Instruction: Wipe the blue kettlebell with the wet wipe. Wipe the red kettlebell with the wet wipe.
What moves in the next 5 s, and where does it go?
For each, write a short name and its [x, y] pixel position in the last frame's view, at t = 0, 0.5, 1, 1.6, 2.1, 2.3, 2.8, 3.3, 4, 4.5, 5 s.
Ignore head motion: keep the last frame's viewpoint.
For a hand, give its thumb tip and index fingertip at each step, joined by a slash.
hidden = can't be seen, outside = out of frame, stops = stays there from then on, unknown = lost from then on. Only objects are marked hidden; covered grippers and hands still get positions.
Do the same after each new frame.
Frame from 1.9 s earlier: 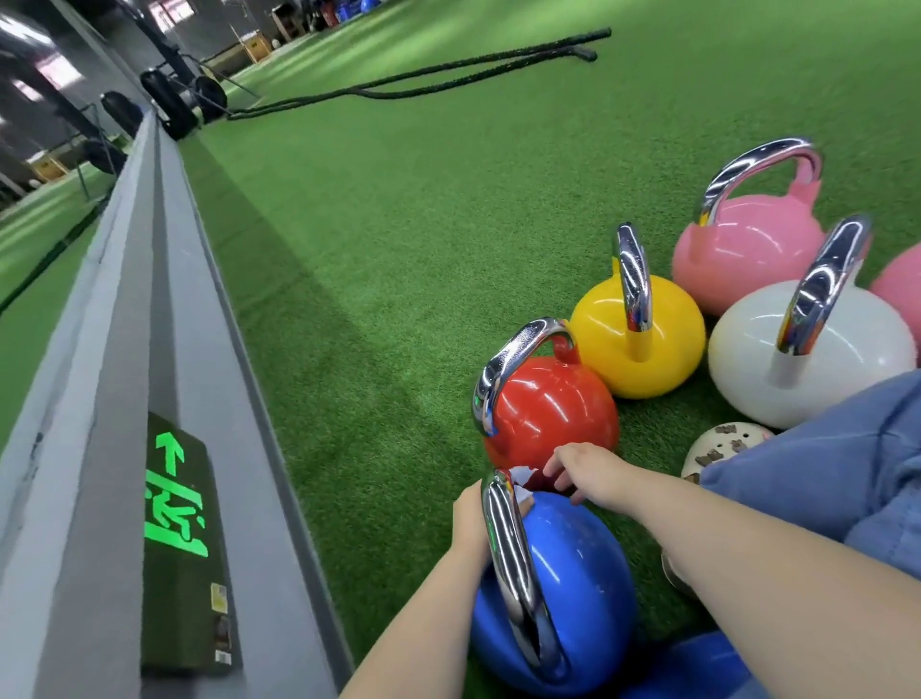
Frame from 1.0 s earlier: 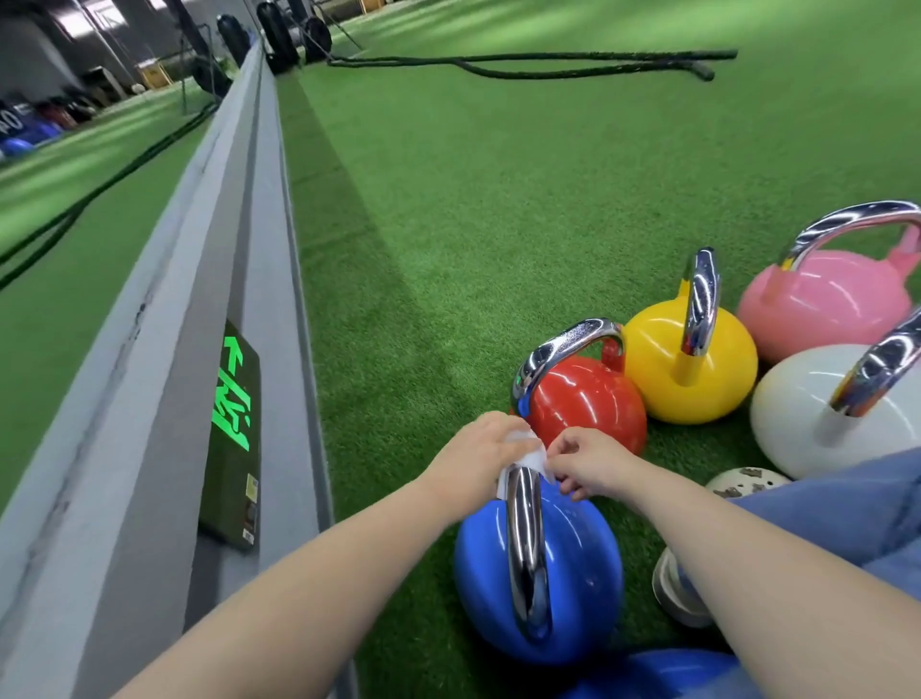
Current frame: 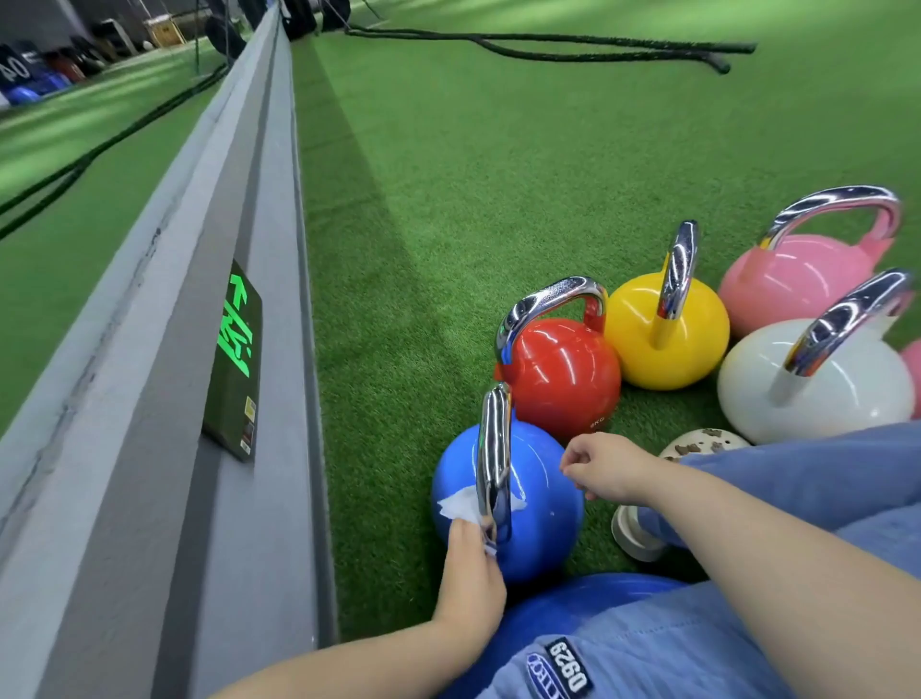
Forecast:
white wet wipe: [469, 506] [510, 521] [496, 517] [518, 493] [519, 417] [553, 414] [605, 305] [595, 225] [557, 243] [559, 287] [581, 284]
left hand: [480, 546]/[495, 529] [495, 560]/[497, 533] [464, 508]/[485, 481] [467, 502]/[460, 431] [467, 503]/[463, 428] [467, 508]/[461, 433] [559, 282]/[563, 279] [581, 229]/[592, 227] [534, 244]/[543, 239] [521, 256]/[521, 243] [587, 281]/[557, 278]
right hand: [568, 464]/[563, 475] [561, 512]/[518, 498] [549, 540]/[527, 545] [512, 467]/[514, 466] [528, 475]/[504, 462] [557, 412]/[545, 407] [613, 314]/[621, 284] [604, 197]/[595, 224] [561, 234]/[569, 215] [571, 289]/[576, 273] [588, 309]/[584, 301]

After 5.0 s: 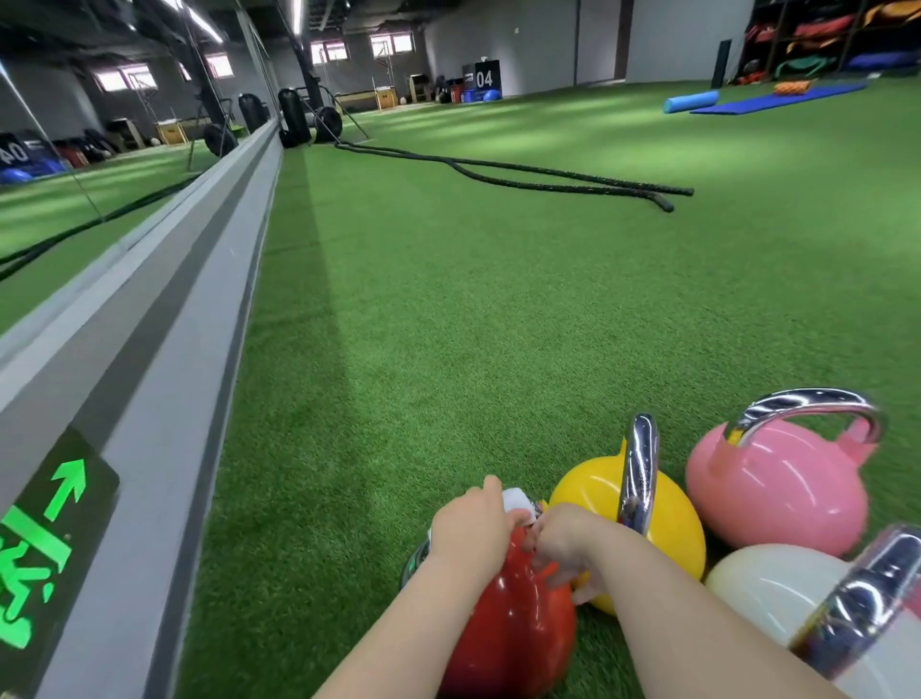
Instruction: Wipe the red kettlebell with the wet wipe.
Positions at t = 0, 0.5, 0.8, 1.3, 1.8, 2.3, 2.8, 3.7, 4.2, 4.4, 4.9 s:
white wet wipe: [517, 503] [457, 573] [432, 590] [471, 599] [414, 597] [450, 577] [509, 532] [516, 534] [527, 537] [524, 533] [516, 543]
red kettlebell: [504, 605] [495, 605] [489, 603] [503, 615] [506, 608] [505, 608] [498, 611] [484, 616] stops
left hand: [523, 504]/[488, 489] [469, 505]/[469, 552] [406, 548]/[443, 574] [439, 518]/[474, 564] [418, 592]/[475, 588] [440, 567]/[452, 584] [531, 489]/[499, 486] [538, 547]/[526, 532] [536, 546]/[531, 538] [533, 545]/[523, 520] [541, 523]/[516, 526]
right hand: [523, 549]/[518, 535] [546, 547]/[539, 535] [527, 623]/[511, 574] [566, 669]/[533, 618] outside/[522, 688] [540, 669]/[510, 635] [548, 653]/[521, 602] [552, 666]/[517, 579] stops

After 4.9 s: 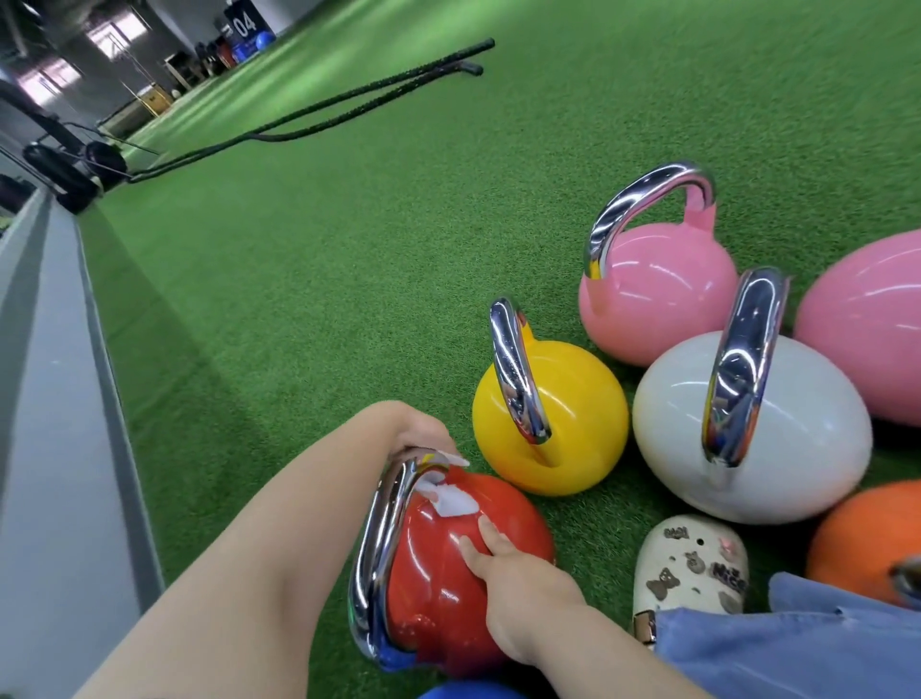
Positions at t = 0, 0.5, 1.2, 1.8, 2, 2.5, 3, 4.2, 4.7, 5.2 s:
white wet wipe: [448, 493] [392, 566] [396, 634] [383, 642] [386, 640] [410, 610] [424, 621] [420, 585] [401, 609] [384, 620]
red kettlebell: [460, 566] [469, 556] [473, 547] [477, 535] [476, 544] [476, 544] [471, 543] [464, 547] [457, 555] [439, 576]
left hand: [459, 461]/[443, 476] [376, 520]/[421, 537] [382, 626]/[393, 573] [370, 612]/[395, 571] [372, 613]/[418, 623] [302, 635]/[286, 587] [400, 624]/[399, 572] [381, 617]/[388, 568] stops
right hand: [517, 598]/[456, 525] [499, 594]/[462, 525] [503, 630]/[476, 579] [444, 667]/[414, 676] [403, 674]/[393, 619] [461, 568]/[443, 585] [419, 651]/[398, 604] [405, 664]/[420, 560] [396, 680]/[386, 553] [357, 571]/[364, 590]

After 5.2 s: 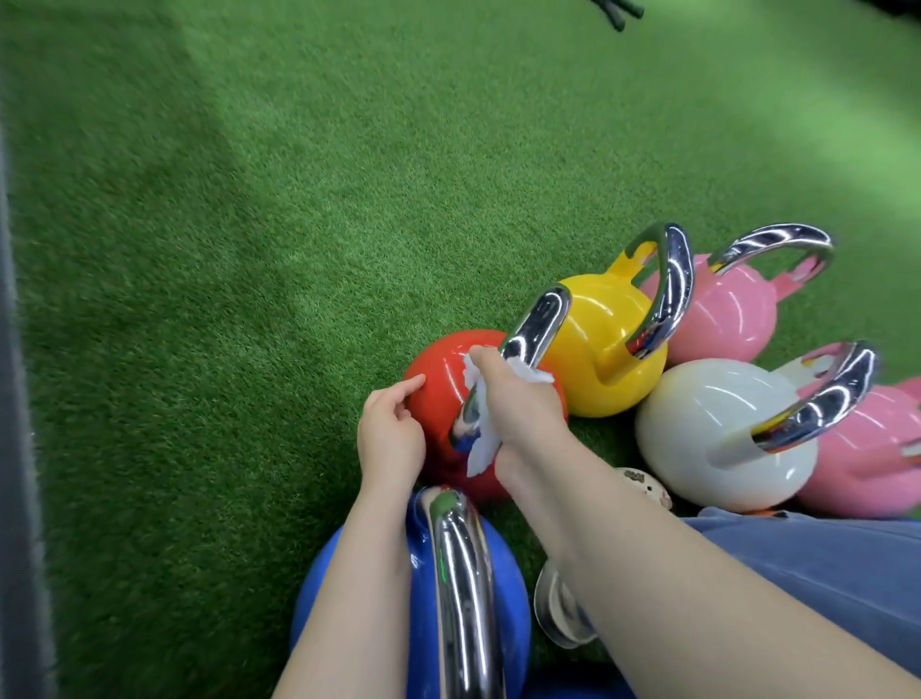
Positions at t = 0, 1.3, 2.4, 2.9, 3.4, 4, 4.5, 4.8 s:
white wet wipe: [486, 408] [524, 295] hidden [620, 354] [633, 362] [567, 322] [476, 318] [513, 324]
red kettlebell: [479, 408] [499, 427] [522, 427] [533, 428] [595, 442] stops
left hand: [390, 413]/[419, 376] [494, 310]/[520, 281] [566, 307]/[570, 305] [554, 301]/[558, 299] [652, 450]/[692, 459] [562, 288]/[563, 315] [469, 310]/[454, 361] [485, 312]/[485, 254]
right hand: [471, 353]/[488, 372] [512, 290]/[508, 297] unknown

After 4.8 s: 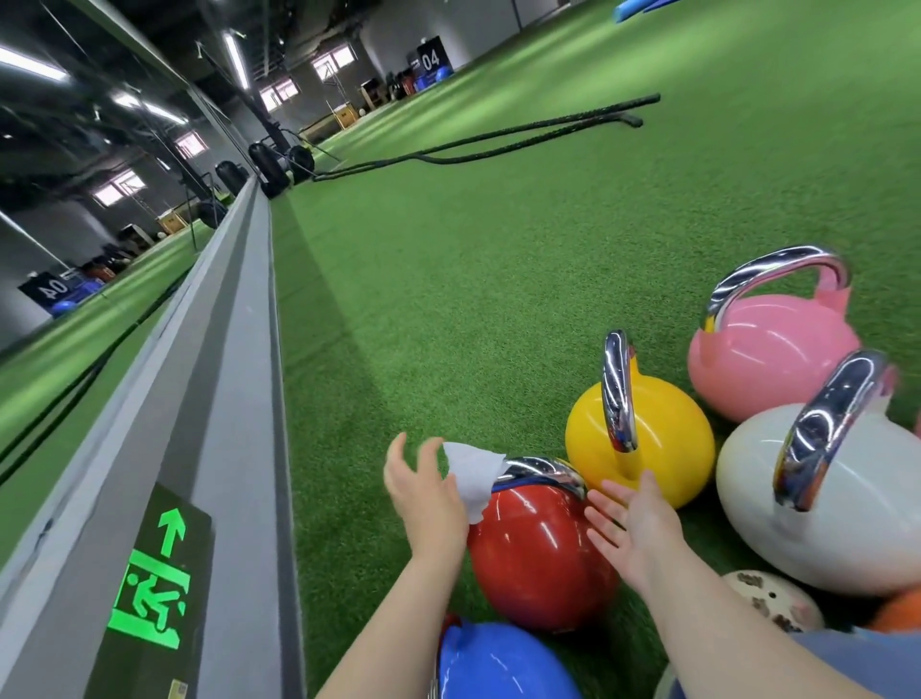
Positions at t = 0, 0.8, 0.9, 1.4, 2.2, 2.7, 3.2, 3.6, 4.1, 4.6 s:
white wet wipe: [473, 474] [493, 481] [502, 480] [572, 501] [610, 546] [604, 499] [578, 547] [561, 518] [562, 511] [547, 469]
left hand: [447, 475]/[436, 440] [504, 486]/[484, 476] [521, 488]/[496, 477] [558, 492]/[560, 479] [611, 577]/[612, 533] [584, 497]/[580, 489] [584, 578]/[596, 536] [608, 536]/[572, 510] [559, 513]/[573, 488] [586, 499]/[575, 479]
right hand: [643, 473]/[595, 484] [601, 496]/[578, 523] [607, 502]/[582, 527] [651, 511]/[606, 523] [695, 521]/[650, 522] [671, 507]/[627, 512] [670, 509]/[624, 511] [668, 511]/[623, 514] [657, 502]/[612, 507] [628, 462]/[584, 482]

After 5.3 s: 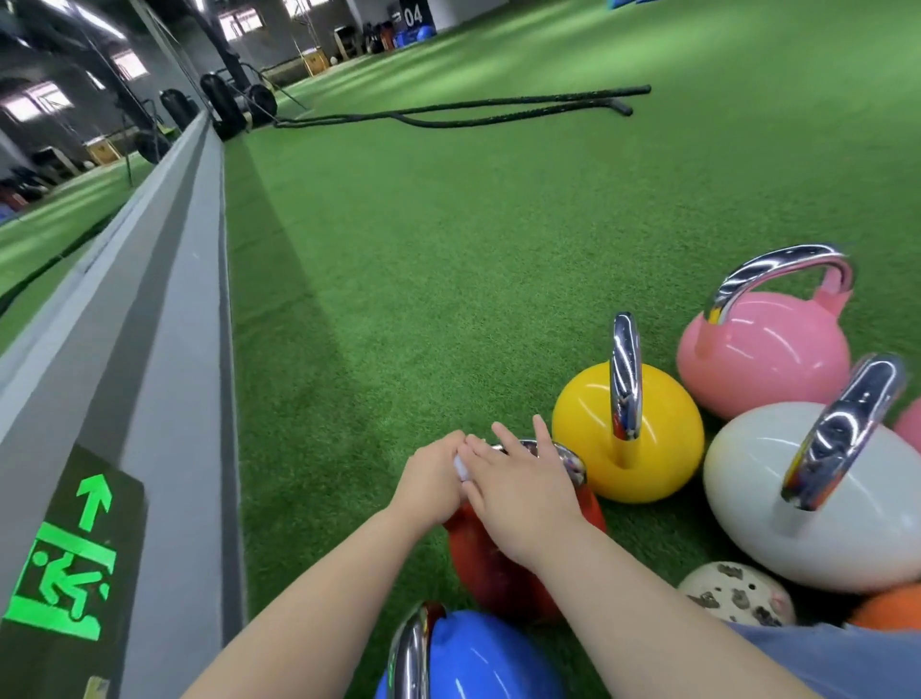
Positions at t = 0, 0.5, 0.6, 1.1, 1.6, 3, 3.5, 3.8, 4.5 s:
white wet wipe: [462, 467] [438, 496] [443, 498] [472, 466] [439, 483] [439, 491] [433, 524] [467, 514] [569, 492]
red kettlebell: [522, 538] [520, 529] [522, 528] [525, 532] [527, 533] [524, 531] [521, 532] [524, 530] [534, 564]
left hand: [468, 466]/[465, 473] [475, 504]/[474, 491] [477, 532]/[458, 477] [460, 455]/[461, 435] [460, 487]/[457, 470] [469, 480]/[466, 473] [456, 514]/[467, 517] [493, 510]/[493, 528] [564, 455]/[604, 480]
right hand: [464, 464]/[455, 427] [461, 583]/[454, 554] [472, 548]/[450, 545] [461, 503]/[446, 497] [483, 503]/[470, 480] [508, 571]/[483, 492] [509, 571]/[483, 493] [511, 555]/[486, 495] [625, 485]/[611, 491]

